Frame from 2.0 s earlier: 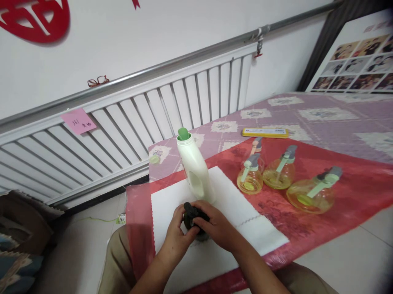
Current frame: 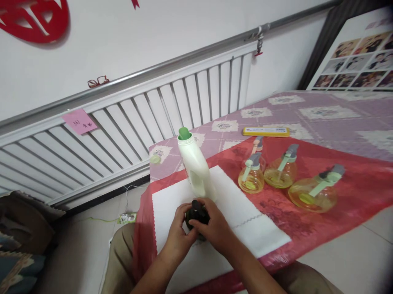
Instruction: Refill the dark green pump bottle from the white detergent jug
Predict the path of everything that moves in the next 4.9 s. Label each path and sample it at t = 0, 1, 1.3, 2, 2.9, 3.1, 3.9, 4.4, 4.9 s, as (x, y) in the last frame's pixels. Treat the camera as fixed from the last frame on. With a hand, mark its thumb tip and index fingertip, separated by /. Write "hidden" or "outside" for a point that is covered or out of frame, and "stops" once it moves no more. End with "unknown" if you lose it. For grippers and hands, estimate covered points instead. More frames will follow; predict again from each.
dark green bottle: (195, 224) (188, 222) (190, 222) (189, 220) (190, 218) (190, 217) (189, 219) stops
right hand: (194, 220)/(194, 203) (189, 217)/(185, 206) (191, 217)/(191, 210) (189, 218)/(189, 198) (185, 210)/(192, 205) (184, 210)/(192, 199) (190, 214)/(190, 204) (190, 216)/(192, 204) (192, 216)/(188, 201)

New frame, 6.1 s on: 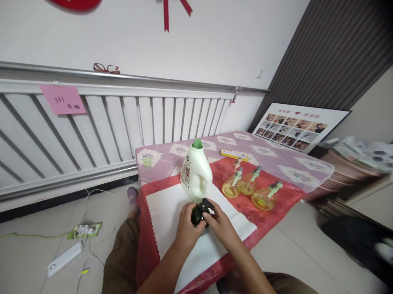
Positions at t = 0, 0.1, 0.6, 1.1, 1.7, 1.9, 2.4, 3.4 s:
dark green bottle: (198, 216) (198, 216) (198, 219) (198, 219) (198, 218) (201, 217) (249, 206) (253, 209)
black pump head: (205, 205) (206, 205) (205, 205) (204, 205) (204, 205) (209, 204) (263, 192) (262, 194)
left hand: (201, 219)/(197, 204) (201, 220)/(197, 204) (201, 219)/(197, 205) (199, 222)/(193, 202) (180, 220)/(180, 213) stops
right hand: (204, 211)/(203, 199) (205, 211)/(204, 197) (200, 210)/(201, 204) (201, 212)/(199, 204) (196, 229)/(200, 204) (198, 225)/(204, 203) (244, 204)/(254, 193) (258, 212)/(266, 207)

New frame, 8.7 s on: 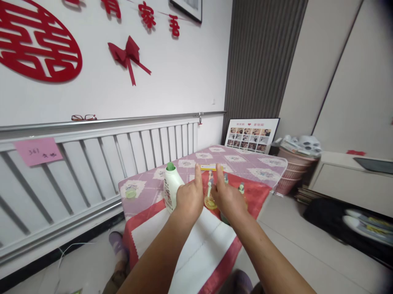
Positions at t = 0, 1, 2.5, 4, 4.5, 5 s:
dark green bottle: hidden (229, 212) (232, 214) (203, 261) (182, 270) (176, 273)
black pump head: hidden (230, 196) (235, 202) (207, 231) (192, 239) (181, 238)
white detergent jug: (173, 189) (177, 192) (189, 207) stops
left hand: (194, 188)/(196, 166) (190, 200)/(189, 201) (201, 216)/(198, 223) (201, 261)/(190, 241) (180, 268)/(171, 250) unknown
right hand: (215, 186)/(218, 165) (232, 218)/(236, 212) (228, 213)/(237, 201) (208, 278)/(202, 232) (186, 248)/(184, 237) (176, 245)/(178, 234)

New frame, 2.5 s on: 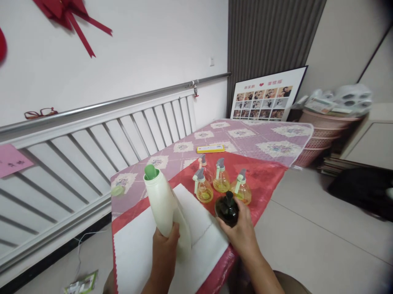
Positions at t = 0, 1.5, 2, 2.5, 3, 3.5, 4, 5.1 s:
dark green bottle: (227, 211) (169, 293) outside outside outside outside outside (98, 281)
black pump head: (229, 198) (185, 246) (158, 267) (145, 264) (142, 265) stops
left hand: (178, 224)/(175, 231) outside/(165, 255) outside/(144, 264) unknown
right hand: (219, 213)/(233, 196) outside/(173, 251) (139, 286)/(142, 266) (122, 283)/(137, 258) (121, 282)/(143, 248) (121, 288)/(145, 247) (124, 288)/(142, 252) (147, 267)/(137, 263)

